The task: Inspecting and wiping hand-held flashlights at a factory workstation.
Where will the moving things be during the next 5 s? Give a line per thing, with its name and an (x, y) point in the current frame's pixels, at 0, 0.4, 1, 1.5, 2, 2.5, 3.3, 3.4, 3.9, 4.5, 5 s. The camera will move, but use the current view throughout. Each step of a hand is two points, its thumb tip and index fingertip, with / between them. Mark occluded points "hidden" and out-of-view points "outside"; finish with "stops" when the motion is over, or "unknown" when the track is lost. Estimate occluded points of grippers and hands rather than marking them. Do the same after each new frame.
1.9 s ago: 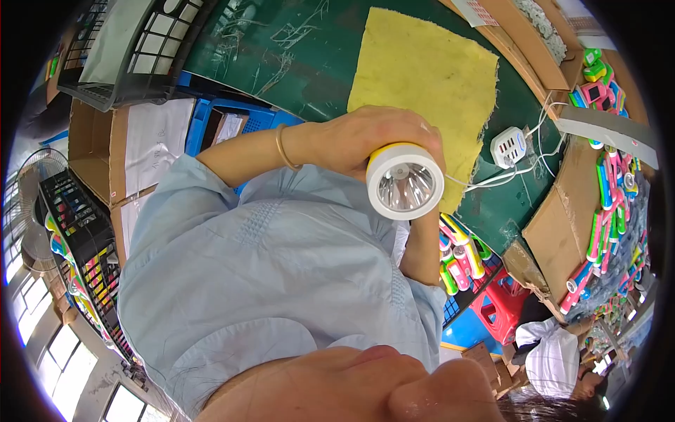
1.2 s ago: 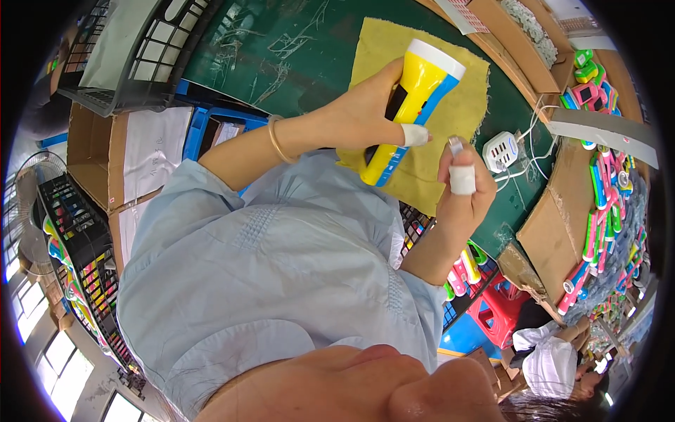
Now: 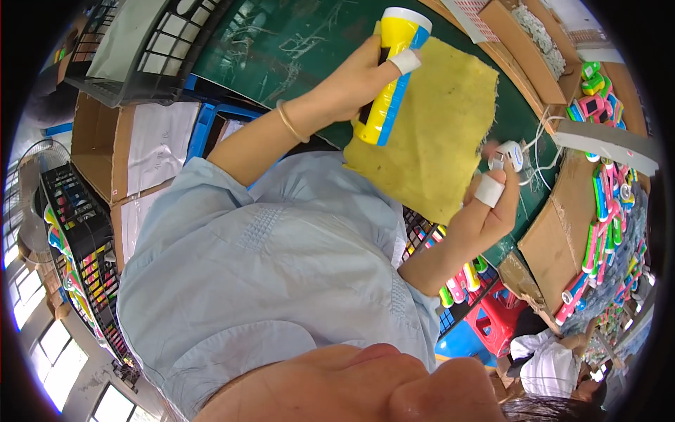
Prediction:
yellow and blue flashlight: (390, 79) (425, 95) (414, 109) (554, 280) stops
green and yellow flashlight: hidden hidden hidden hidden outside (414, 129) (455, 77) (445, 59) (441, 98) (417, 116) (410, 183)
white USB charging cable: (498, 162) (477, 133) (470, 185) (510, 223) (437, 145) (451, 183) (471, 153) (477, 150) (451, 125) (398, 215) (463, 202)
left hand: (418, 69)/(412, 61) (400, 34)/(427, 48) (385, 31)/(447, 84) outside (396, 12)/outside (434, 132)/(442, 108) (473, 77)/(464, 42) (476, 73)/(436, 4) (469, 79)/(475, 94) (416, 95)/(453, 91) (399, 191)/(433, 157)
right hand: (487, 169)/(489, 145) (407, 131)/(443, 123) (413, 122)/(403, 115) (548, 233)/(550, 212) (464, 122)/(434, 109) (401, 149)/(403, 128) (467, 157)/(465, 143) (478, 154)/(471, 141) (456, 132)/(460, 126) (372, 200)/(396, 177) (409, 167)/(418, 144)

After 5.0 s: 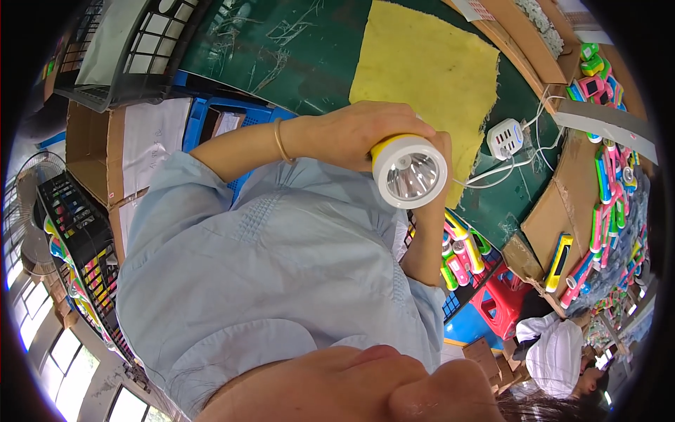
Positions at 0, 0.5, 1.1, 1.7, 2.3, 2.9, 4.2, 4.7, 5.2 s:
green and yellow flashlight: (407, 167) (425, 99) (422, 97) (406, 67) (417, 100) (600, 195) stops
blue and green flashlight: hidden hidden hidden hidden hidden outside (407, 88) (405, 105) (406, 87)
white USB charging cable: (464, 185) (455, 150) (436, 120) (490, 188) (470, 168) (491, 147) (521, 164) (525, 81) (534, 40)
left hand: (396, 175)/(430, 138) (422, 143)/(429, 61) (420, 135)/(422, 73) (412, 46)/(427, 32) (418, 40)/(449, 66) outside (439, 66)/(433, 73) (433, 92)/(427, 96) (433, 77)/(436, 68)
right hand: (406, 150)/(414, 126) (453, 150)/(441, 154) (436, 131)/(442, 145) (453, 133)/(454, 104) (419, 118)/(402, 108) (497, 156)/(486, 141) (560, 129)/(559, 111) (525, 24)/(526, 22) (525, 71)/(516, 41)

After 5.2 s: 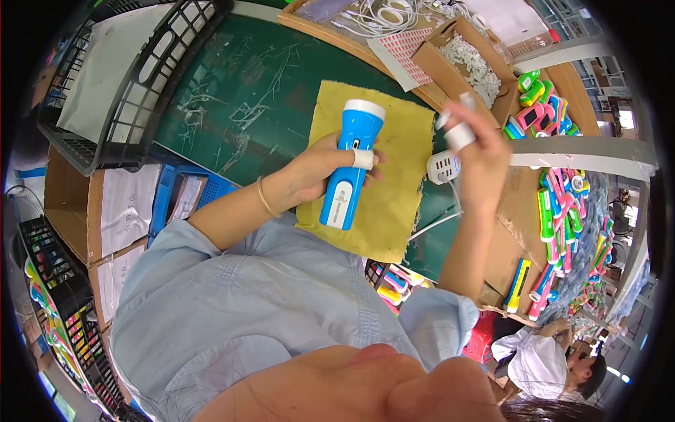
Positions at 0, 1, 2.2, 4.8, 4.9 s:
blue and green flashlight: (351, 166) (350, 192) (383, 134) (362, 190) (360, 190)
white USB charging cable: (465, 103) (402, 174) (413, 206) (393, 217) (390, 214)
small white plastic switch cap: (442, 119) (368, 191) hidden hidden hidden
left hand: (373, 156)/(378, 144) (356, 210)/(372, 170) (399, 123)/(394, 108) (363, 218)/(367, 132) (364, 218)/(366, 136)
right hand: (456, 135)/(449, 109) (374, 195)/(376, 186) (409, 208)/(406, 194) (386, 221)/(381, 228) (385, 219)/(380, 226)

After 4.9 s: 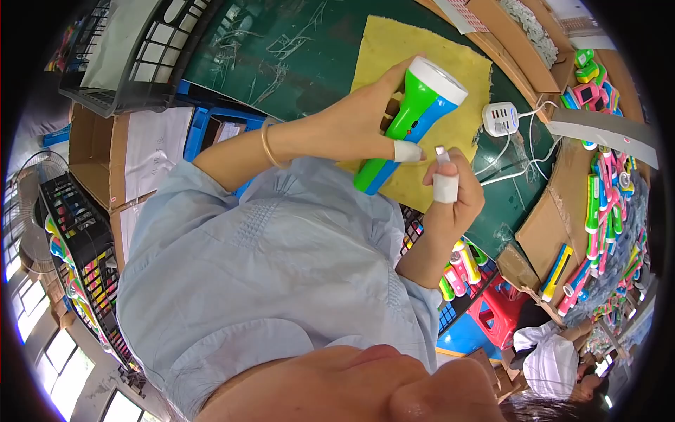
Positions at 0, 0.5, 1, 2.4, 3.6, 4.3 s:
blue and green flashlight: (409, 124) (408, 115) (411, 104) (367, 159) (378, 167) (378, 128)
white USB charging cable: (442, 155) (425, 128) (422, 124) (460, 133) (444, 169) (449, 140)
left hand: (413, 156)/(416, 68) (410, 146)/(411, 87) (413, 140)/(405, 83) (353, 212)/(361, 201) (367, 204)/(361, 176) (350, 155)/(377, 179)
right hand: (436, 160)/(430, 169) (426, 140)/(431, 154) (415, 132)/(419, 142) (441, 131)/(425, 118) (379, 143)/(416, 137) (443, 140)/(416, 119)

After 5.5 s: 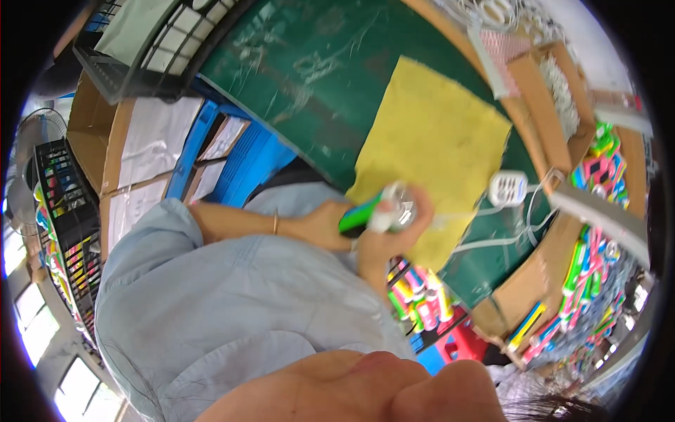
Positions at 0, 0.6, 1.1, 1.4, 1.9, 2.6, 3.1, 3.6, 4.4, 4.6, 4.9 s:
blue and green flashlight: (374, 213) (406, 213) (412, 192) (418, 192) (441, 198) (434, 226) (437, 207) (546, 285) (565, 281) stops
blue and pink flashlight: hidden hidden hidden hidden hidden hidden hidden outside (437, 198) (435, 217) (399, 179)
white USB charging cable: (443, 219) (457, 228) (455, 203) (458, 209) (485, 230) (487, 231) (489, 213) (500, 264) (508, 258) (463, 262) (504, 252)
small white plastic switch cap: hidden hidden (447, 188) (449, 189) (466, 196) hidden hidden hidden hidden hidden hidden
left hand: (356, 249)/(354, 233) (387, 198)/(401, 250) (391, 155)/(386, 246) (398, 165)/(388, 242) (403, 161)/(421, 230) (392, 195)/(433, 160) (398, 208)/(441, 177) outside (394, 215)/(421, 189) (393, 217)/(419, 212) (436, 174)/(434, 174)
right hand: (385, 200)/(417, 191) (417, 220)/(388, 184) (419, 207)/(412, 184) (419, 208)/(422, 188) (439, 216)/(445, 193) (412, 201)/(453, 186) (402, 191)/(437, 174) (547, 286)/(550, 287) (491, 206)/(511, 175) (487, 218)/(489, 202) (483, 216)/(495, 189)

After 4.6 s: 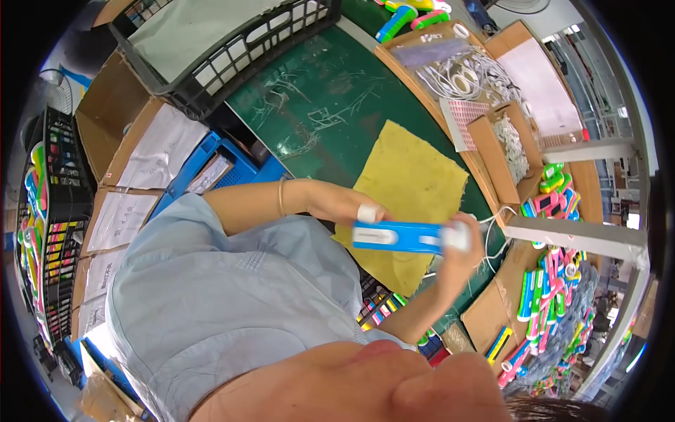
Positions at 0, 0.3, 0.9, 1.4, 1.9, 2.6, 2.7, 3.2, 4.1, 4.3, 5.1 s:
blue and pink flashlight: (408, 236) (380, 207) (380, 232) (367, 249) (357, 250) (355, 254) (355, 255) (366, 237) (431, 369) hidden hidden
blue and green flashlight: (395, 23) (395, 23) hidden hidden hidden hidden hidden hidden hidden hidden (411, 222)
white USB charging cable: (432, 274) (466, 263) (460, 262) (412, 197) (401, 200) (394, 203) (393, 204) (426, 195) (404, 248) stops
left hand: (377, 233)/(394, 237) (409, 200)/(406, 204) (406, 234)/(408, 226) (377, 269)/(385, 248) (369, 268)/(373, 253) (368, 270)/(374, 252) (367, 271)/(374, 253) (388, 256)/(394, 227) (421, 136)/(434, 118) (389, 49)/(381, 31) (399, 199)/(392, 245)
right hand: (449, 233)/(449, 221) (445, 233)/(453, 214) (442, 223)/(436, 209) (403, 221)/(402, 217) (395, 222)/(393, 219) (392, 228)/(389, 225) (393, 230)/(388, 224) (422, 217)/(405, 209) (432, 361)/(423, 350) (395, 345)/(394, 342) (420, 225)/(428, 203)

